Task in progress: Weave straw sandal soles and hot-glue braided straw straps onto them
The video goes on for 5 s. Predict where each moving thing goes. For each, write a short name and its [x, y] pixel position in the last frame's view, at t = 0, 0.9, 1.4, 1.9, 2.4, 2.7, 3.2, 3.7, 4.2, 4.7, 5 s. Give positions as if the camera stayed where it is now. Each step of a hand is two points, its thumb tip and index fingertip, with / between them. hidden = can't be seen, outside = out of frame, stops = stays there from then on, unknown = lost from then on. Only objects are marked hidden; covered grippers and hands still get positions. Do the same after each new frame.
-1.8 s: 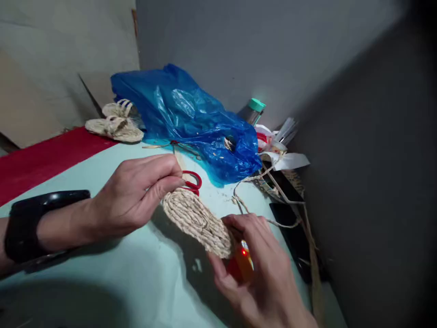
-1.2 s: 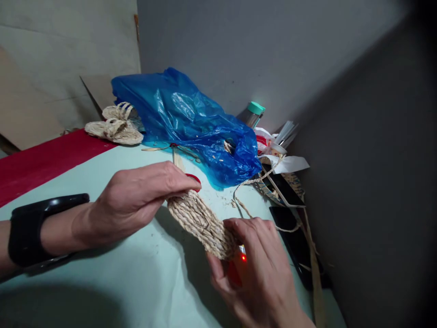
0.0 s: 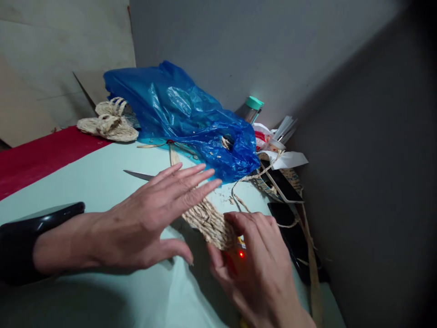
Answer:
woven straw sandal sole: [205, 220] [202, 230] [202, 231] [205, 230] [210, 218] [227, 207] [263, 205] [255, 212] [229, 226] [223, 227] [226, 224]
left hand: [196, 250]/[219, 186] [192, 234]/[208, 205] [190, 234]/[210, 205] [191, 231]/[214, 202] [185, 208]/[221, 182] [200, 187]/[207, 167] [190, 120]/[177, 134] [220, 203]/[208, 219] [205, 162]/[192, 189] [202, 162]/[215, 156] [215, 206]/[224, 190]
right hand: [218, 236]/[223, 223] [211, 244]/[218, 221] [209, 242]/[218, 218] [214, 247]/[218, 221] [228, 241]/[226, 235] [245, 231]/[238, 226] [283, 228]/[269, 225] [279, 238]/[257, 224] [257, 247]/[260, 245] [250, 247]/[255, 243] [248, 249]/[247, 242]

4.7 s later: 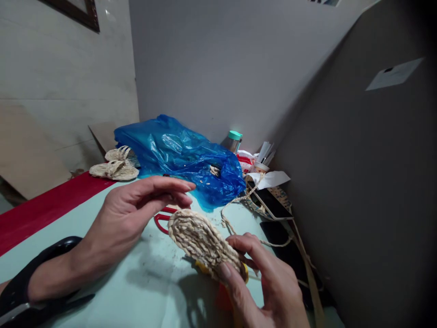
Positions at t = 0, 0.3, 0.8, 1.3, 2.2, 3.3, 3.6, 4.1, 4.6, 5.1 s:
woven straw sandal sole: [203, 244] [204, 240] [201, 247] [204, 242] [202, 258] [200, 252] [191, 261] [182, 267] [185, 260] [181, 255]
left hand: [181, 193]/[190, 188] [193, 225]/[200, 212] [190, 225]/[195, 222] [195, 221]/[203, 215] [195, 234]/[201, 241] [180, 192]/[186, 190] [196, 232]/[207, 213] [189, 254]/[205, 242] [195, 249]/[201, 246] [195, 247]/[197, 248]
right hand: [226, 259]/[227, 254] [227, 263]/[223, 255] [221, 265]/[216, 261] [219, 257]/[215, 255] [220, 267]/[213, 267] [216, 259]/[212, 251] [203, 268]/[202, 251] [210, 262]/[204, 258] [222, 249]/[212, 248] [219, 263]/[205, 249]

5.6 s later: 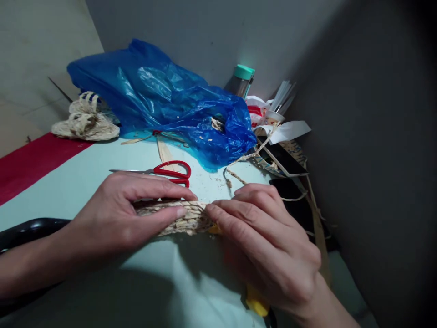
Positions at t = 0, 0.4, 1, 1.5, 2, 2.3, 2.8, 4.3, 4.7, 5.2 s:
woven straw sandal sole: [174, 219] [176, 206] [179, 214] [192, 221] [192, 241] [189, 257] [191, 259] hidden hidden hidden
left hand: [185, 205]/[194, 199] [192, 188]/[193, 179] [199, 189]/[203, 176] [182, 175]/[196, 160] [153, 137]/[147, 128] [176, 165]/[168, 176] [179, 177]/[151, 213] unknown
right hand: [224, 222]/[207, 215] [250, 199]/[238, 173] [208, 199]/[216, 198] [218, 200]/[222, 213] [237, 201]/[230, 213] [243, 208]/[233, 220] [247, 210]/[234, 218] unknown

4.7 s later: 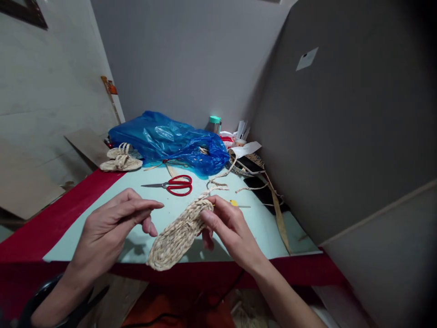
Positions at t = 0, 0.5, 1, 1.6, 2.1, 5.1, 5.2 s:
woven straw sandal sole: [181, 233] [174, 252] [177, 236] [175, 228] [175, 228] [152, 211] [152, 209]
left hand: [149, 208]/[164, 206] [168, 211]/[180, 205] [184, 218]/[186, 218] [180, 225]/[184, 220] [180, 225]/[188, 223] [156, 207]/[163, 206] [159, 208]/[164, 203]
right hand: [202, 210]/[200, 218] [191, 236]/[190, 240] [191, 226]/[189, 230] [213, 201]/[208, 202] [214, 202]/[213, 207] [177, 185]/[176, 179] [175, 187]/[175, 182]

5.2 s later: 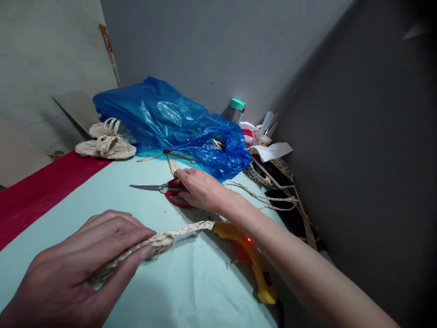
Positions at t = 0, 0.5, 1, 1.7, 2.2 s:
woven straw sandal sole: [135, 255] [118, 237] [145, 235] [146, 227] [143, 241]
red-handled scissors: [167, 190] [248, 189] [245, 235] [257, 229] [241, 206]
left hand: [147, 250]/[157, 244] [133, 220]/[144, 221] [167, 224]/[169, 219] [160, 213]/[161, 208] [161, 211]/[148, 188]
right hand: [177, 194]/[176, 186] [246, 210]/[241, 176] [240, 261]/[244, 236] [260, 230]/[244, 218] [248, 211]/[243, 214]

